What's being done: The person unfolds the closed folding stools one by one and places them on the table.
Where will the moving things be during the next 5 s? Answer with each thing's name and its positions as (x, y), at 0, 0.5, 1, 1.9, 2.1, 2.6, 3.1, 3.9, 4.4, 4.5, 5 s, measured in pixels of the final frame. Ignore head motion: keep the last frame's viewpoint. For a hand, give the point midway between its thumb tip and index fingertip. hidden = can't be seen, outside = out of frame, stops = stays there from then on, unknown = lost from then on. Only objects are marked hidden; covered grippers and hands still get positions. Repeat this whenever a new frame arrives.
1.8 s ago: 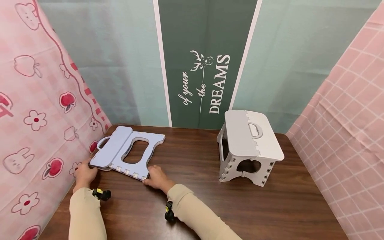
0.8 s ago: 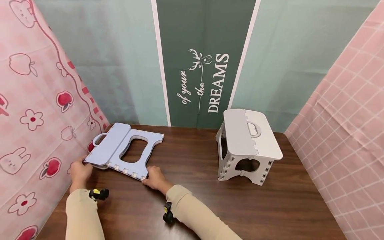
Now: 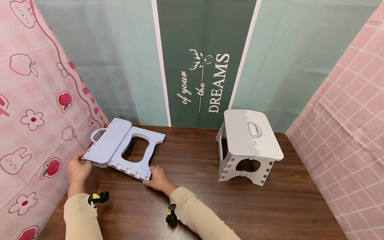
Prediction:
blue and white folding stool: (125, 149) (125, 146) (127, 144) (129, 142) (129, 142) (132, 140) (136, 139) (141, 137) (143, 136) (144, 136) (149, 135)
left hand: (84, 159) (84, 155) (87, 150) (94, 148) (95, 148) (99, 146) (105, 144) (120, 141) (123, 140) (124, 140) (133, 140)
right hand: (148, 179) (149, 179) (150, 181) (153, 176) (154, 177) (155, 177) (156, 177) (161, 175) stops

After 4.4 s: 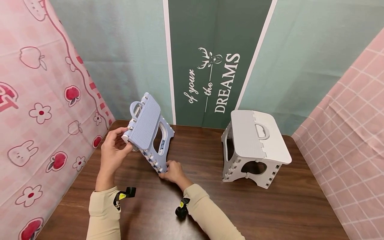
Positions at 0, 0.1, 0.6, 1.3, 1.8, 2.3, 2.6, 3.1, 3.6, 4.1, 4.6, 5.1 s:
blue and white folding stool: (149, 134) (151, 134) (156, 133) (162, 134) stops
left hand: (130, 137) (131, 137) (140, 138) (152, 138) (153, 139) (154, 139) (156, 139) (156, 139) (156, 140) (155, 142) (157, 150) (157, 156)
right hand: (165, 173) (165, 173) (165, 175) (167, 174) (166, 173) (167, 173) (168, 169) (165, 161) stops

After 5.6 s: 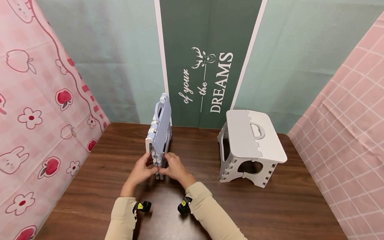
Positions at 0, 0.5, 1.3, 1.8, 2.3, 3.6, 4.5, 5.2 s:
right hand: (162, 165) (162, 165) (163, 166) (166, 165) (168, 166) (175, 166) (178, 165) (182, 165)

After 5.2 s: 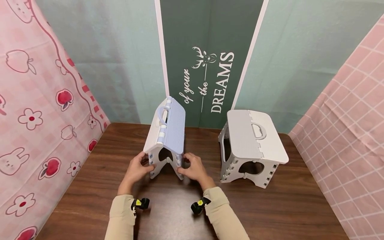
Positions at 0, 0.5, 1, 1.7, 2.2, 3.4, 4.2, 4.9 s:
left hand: (156, 161) (155, 161) (155, 162) (154, 163) (153, 162) (154, 162) (146, 153) (152, 148)
right hand: (182, 166) (185, 166) (186, 166) (187, 166) (185, 166) (185, 165) (189, 151) (182, 147)

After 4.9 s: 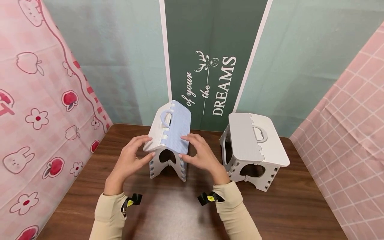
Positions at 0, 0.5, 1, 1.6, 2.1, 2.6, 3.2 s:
left hand: (155, 149) (162, 143) (165, 143) (164, 144) (166, 144) stops
right hand: (184, 148) (174, 143) (173, 142) (173, 143) stops

